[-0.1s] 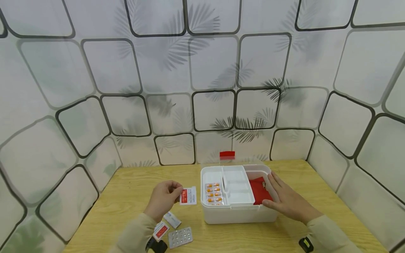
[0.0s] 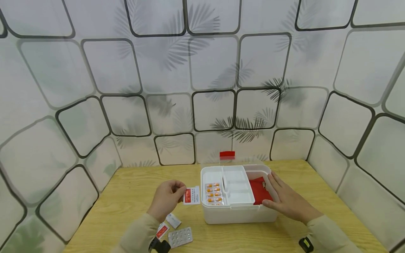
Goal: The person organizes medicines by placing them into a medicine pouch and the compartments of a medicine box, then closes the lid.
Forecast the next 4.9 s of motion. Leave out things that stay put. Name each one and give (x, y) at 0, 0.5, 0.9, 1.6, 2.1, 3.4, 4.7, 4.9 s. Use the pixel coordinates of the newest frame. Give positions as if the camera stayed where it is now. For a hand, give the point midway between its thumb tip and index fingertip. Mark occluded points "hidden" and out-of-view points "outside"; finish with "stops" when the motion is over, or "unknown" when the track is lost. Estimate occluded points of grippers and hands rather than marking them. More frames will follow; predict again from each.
red and white sachet: (191, 195) (221, 191) (233, 190) (239, 194) (241, 197) stops
left hand: (186, 188) (215, 184) (226, 184) (234, 187) (236, 191) (226, 183) (146, 217) (146, 219)

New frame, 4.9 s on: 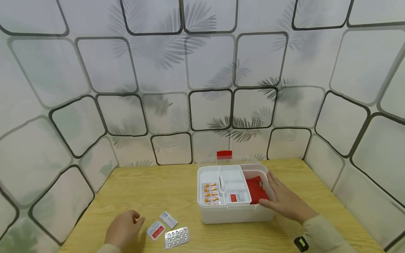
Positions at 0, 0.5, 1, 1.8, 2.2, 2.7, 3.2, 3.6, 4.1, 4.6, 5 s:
left hand: (142, 219) (146, 223) (150, 229) (150, 231) (151, 231) (153, 231) (151, 228) (156, 220) stops

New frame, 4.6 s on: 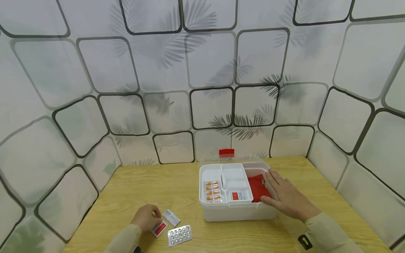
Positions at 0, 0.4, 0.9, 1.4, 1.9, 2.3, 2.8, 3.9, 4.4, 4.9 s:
red and white sachet: (159, 228) (160, 229) (159, 232) (158, 233) (158, 233) (159, 229) (166, 213) (228, 188) (239, 190) (240, 191)
left hand: (160, 219) (160, 220) (159, 224) (158, 227) (156, 225) (156, 223) (164, 206) (225, 182) (236, 183) (238, 185)

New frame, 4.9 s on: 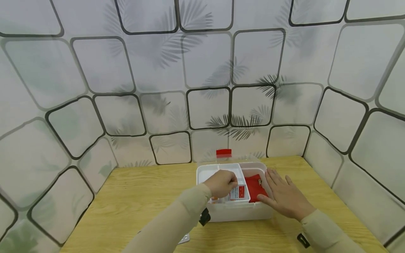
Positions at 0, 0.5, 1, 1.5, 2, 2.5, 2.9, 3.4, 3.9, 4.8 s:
narrow white and blue packet: (168, 221) (168, 221) (168, 221) (168, 221) (168, 221) (168, 221) (168, 221) (168, 221) (168, 220) (168, 210)
left hand: (236, 186) (237, 188) (233, 188) (221, 176) (172, 182) (156, 202) (153, 209) (156, 213) (161, 216) (162, 203)

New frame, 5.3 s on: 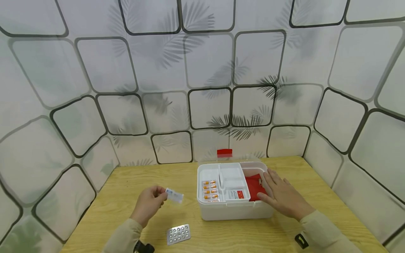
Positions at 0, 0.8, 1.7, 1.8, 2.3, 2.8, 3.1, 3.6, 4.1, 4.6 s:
narrow white and blue packet: (174, 196) (208, 182) (231, 175) (232, 178) (235, 180) (237, 182) (238, 182) (238, 182) (238, 182) (234, 182)
left hand: (167, 193) (200, 181) (224, 177) (225, 177) (227, 178) (229, 181) (229, 182) (230, 180) (231, 180) (207, 172)

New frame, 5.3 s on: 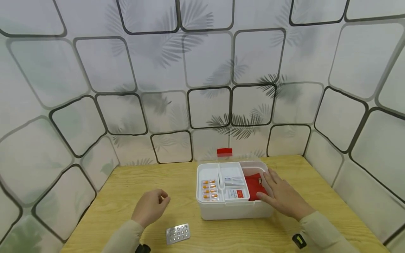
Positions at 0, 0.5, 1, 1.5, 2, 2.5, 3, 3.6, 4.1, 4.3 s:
red and white sachet: (235, 194) (235, 194) (235, 194) (235, 194) (235, 194) (235, 194) (227, 196) (221, 197) stops
narrow white and blue packet: (233, 181) (233, 181) (233, 181) (233, 181) (233, 181) (233, 181) (225, 184) (219, 185) stops
silver pill blister pack: (178, 233) (178, 233) (178, 233) (178, 234) (178, 233) (179, 233) (174, 230) (166, 229) (160, 200) (160, 192)
white medicine box: (235, 190) (235, 190) (235, 190) (235, 190) (235, 190) (235, 190) (226, 193) (220, 194) stops
left hand: (169, 198) (160, 219) (165, 226) (170, 230) (170, 230) (170, 230) (167, 226) (158, 222) (152, 194) (151, 185)

